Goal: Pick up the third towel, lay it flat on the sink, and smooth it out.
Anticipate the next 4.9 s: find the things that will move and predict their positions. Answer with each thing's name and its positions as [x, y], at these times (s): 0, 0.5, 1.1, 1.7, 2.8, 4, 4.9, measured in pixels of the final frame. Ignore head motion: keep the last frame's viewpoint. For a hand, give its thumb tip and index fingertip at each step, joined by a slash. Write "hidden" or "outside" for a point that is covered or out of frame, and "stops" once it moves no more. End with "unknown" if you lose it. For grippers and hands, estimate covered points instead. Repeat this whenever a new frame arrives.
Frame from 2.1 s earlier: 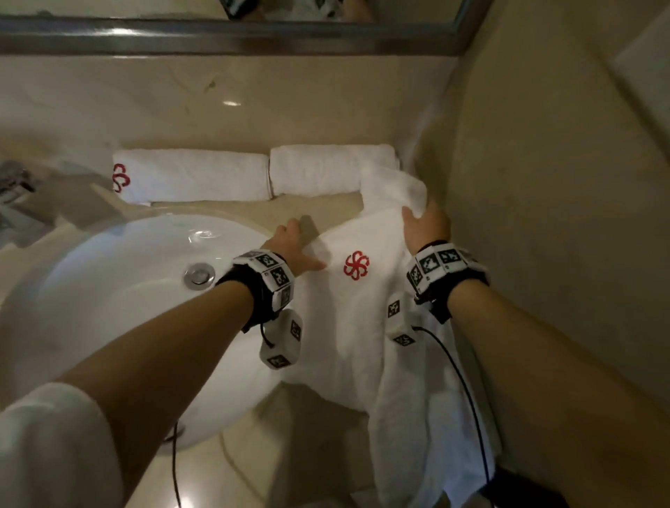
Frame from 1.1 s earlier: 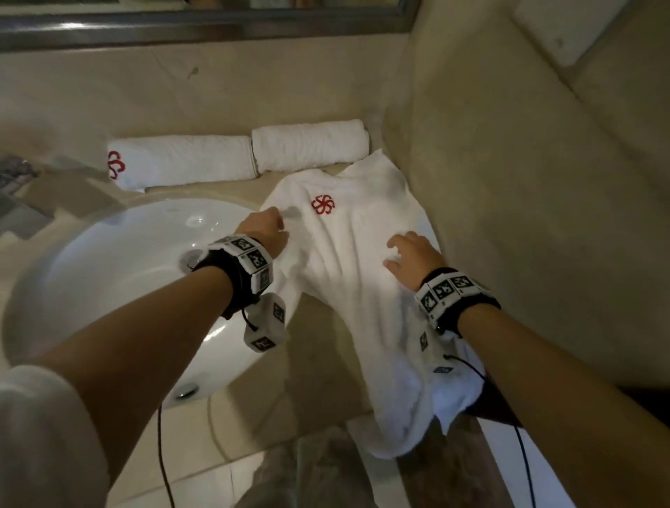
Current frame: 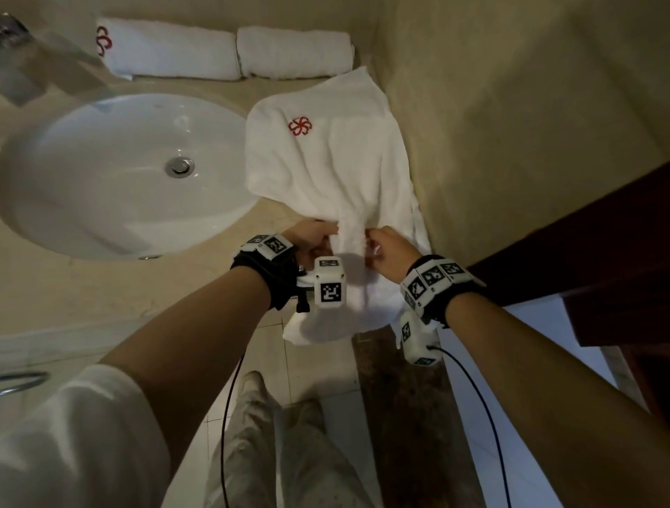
white towel with red flower logo: [348, 194] [318, 209] [312, 213] [317, 214] [309, 209] [314, 228] [319, 219]
left hand: [337, 232]/[333, 236] [211, 224]/[194, 222] [223, 167]/[208, 161] [251, 125]/[242, 127] [199, 151]/[193, 148] [191, 300]/[177, 303] [230, 345]/[230, 321]
right hand: [366, 259]/[361, 238] [361, 249]/[371, 226] [346, 179]/[352, 170] [330, 136]/[337, 116] [378, 163]/[385, 155] [389, 266]/[402, 253] [396, 298]/[399, 293]

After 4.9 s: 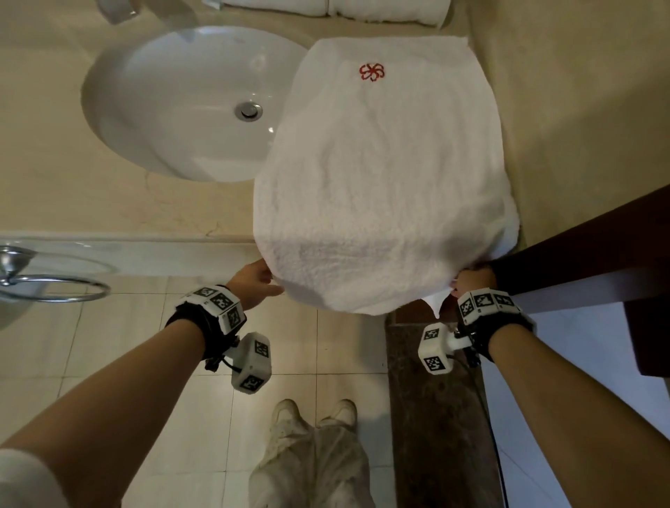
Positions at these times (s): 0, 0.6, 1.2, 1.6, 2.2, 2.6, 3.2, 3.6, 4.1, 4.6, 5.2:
white towel with red flower logo: [385, 176] [388, 181] [382, 160] [382, 165] [389, 107] [372, 109] [371, 145] [381, 157] [349, 129] [340, 129] [342, 136]
left hand: [282, 286]/[283, 263] [253, 196]/[249, 202] [273, 228]/[260, 240] [282, 245]/[252, 232] [214, 98]/[246, 69] [262, 20]/[256, 32] [266, 76]/[264, 84] [316, 96]/[316, 96] [281, 54]/[269, 39] [263, 58]/[276, 51] [250, 66]/[255, 65]
right hand: [457, 270]/[459, 268] [508, 193]/[503, 206] [433, 233]/[459, 218] [447, 233]/[454, 231] [609, 92]/[597, 63] [525, 21]/[522, 3] [468, 23]/[460, 17] [453, 45]/[458, 45] [301, 41]/[306, 39] [293, 51]/[300, 41] [263, 70]/[265, 65]

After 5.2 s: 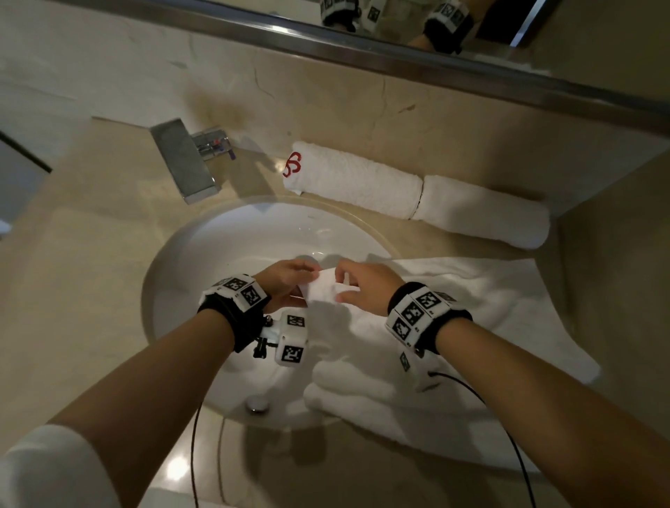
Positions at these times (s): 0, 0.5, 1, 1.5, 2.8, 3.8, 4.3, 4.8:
white towel with red flower logo: [403, 361] [406, 360] [409, 355] [429, 350] [467, 345] [414, 498] [398, 420] [419, 433]
left hand: [321, 277]/[326, 275] [311, 273]/[317, 277] [303, 293]/[316, 284] [304, 281]/[310, 280] [309, 209]/[312, 209] [311, 300]/[308, 313] [325, 272]/[324, 269] [314, 288]/[307, 277]
right hand: [335, 293]/[336, 279] [315, 281]/[319, 276] [360, 290]/[376, 284] [532, 277]/[526, 271] outside outside [562, 338]/[561, 324] [573, 365]/[574, 358]

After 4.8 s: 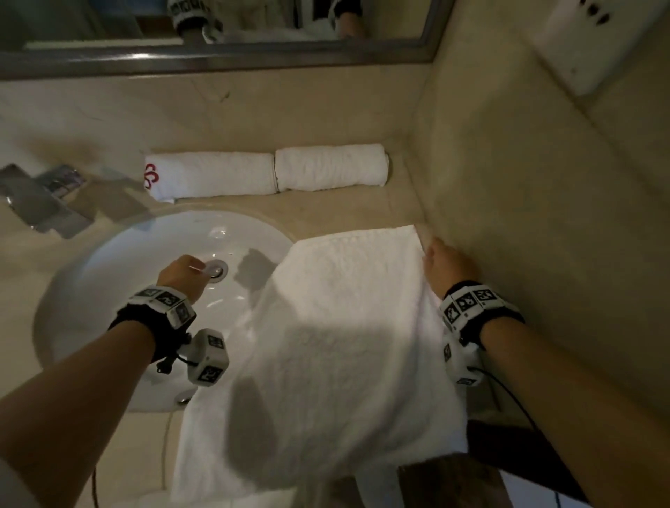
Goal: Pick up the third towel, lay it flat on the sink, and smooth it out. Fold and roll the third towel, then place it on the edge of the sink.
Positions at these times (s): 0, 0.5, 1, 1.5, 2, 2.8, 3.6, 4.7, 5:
white towel with red flower logo: [340, 361] [341, 363] [340, 369] [341, 374] [344, 369] [356, 376] [391, 349] [362, 299] [361, 300]
left hand: [207, 275]/[201, 270] [190, 451]/[172, 475] [189, 486]/[172, 467] [183, 483]/[174, 479] [177, 479]/[173, 477] [231, 432]/[220, 453] [366, 358]/[335, 328] [322, 203]/[311, 201] [333, 221]/[309, 194]
right hand: [429, 255]/[433, 251] [448, 435]/[456, 409] [439, 453]/[445, 425] [469, 434]/[466, 414] [462, 442]/[463, 430] [428, 415]/[420, 396] [459, 383]/[466, 366] [398, 219]/[404, 217] [382, 214]/[390, 212]

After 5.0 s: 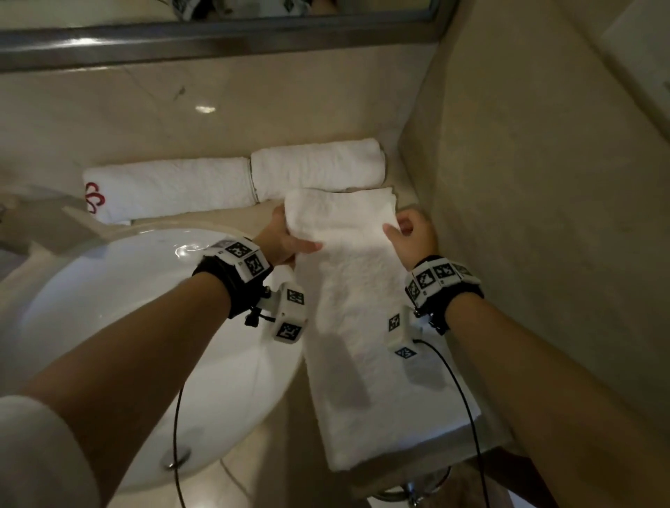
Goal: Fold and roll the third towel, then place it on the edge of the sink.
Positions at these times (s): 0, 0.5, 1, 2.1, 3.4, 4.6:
left hand: [328, 242]/[295, 203] [326, 241]/[291, 212] [348, 193]/[337, 185] [286, 222]/[267, 216] [311, 243]/[302, 243] [317, 303]/[303, 275]
right hand: [383, 226]/[390, 221] [366, 229]/[365, 229] [381, 209]/[371, 207] [381, 228]/[388, 241] [396, 249]/[407, 257] [426, 366]/[438, 369]

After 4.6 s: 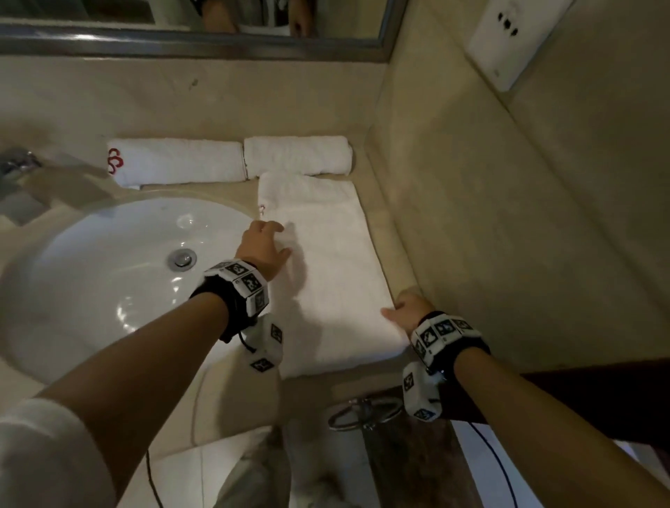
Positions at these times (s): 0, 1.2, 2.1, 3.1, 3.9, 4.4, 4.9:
white towel with red flower logo: [322, 274] [330, 285] [334, 292] [328, 295] stops
left hand: [291, 248]/[280, 229] [301, 388]/[303, 364] [295, 365]/[295, 349] [301, 359]/[292, 348] [302, 392]/[297, 349] [297, 365]/[298, 336] [303, 363]/[301, 331]
right hand: [380, 309]/[391, 316] [377, 340]/[382, 328] [373, 351]/[364, 341] [369, 357]/[361, 341] [357, 324]/[365, 332] [376, 309]/[387, 311] [342, 313]/[338, 283]

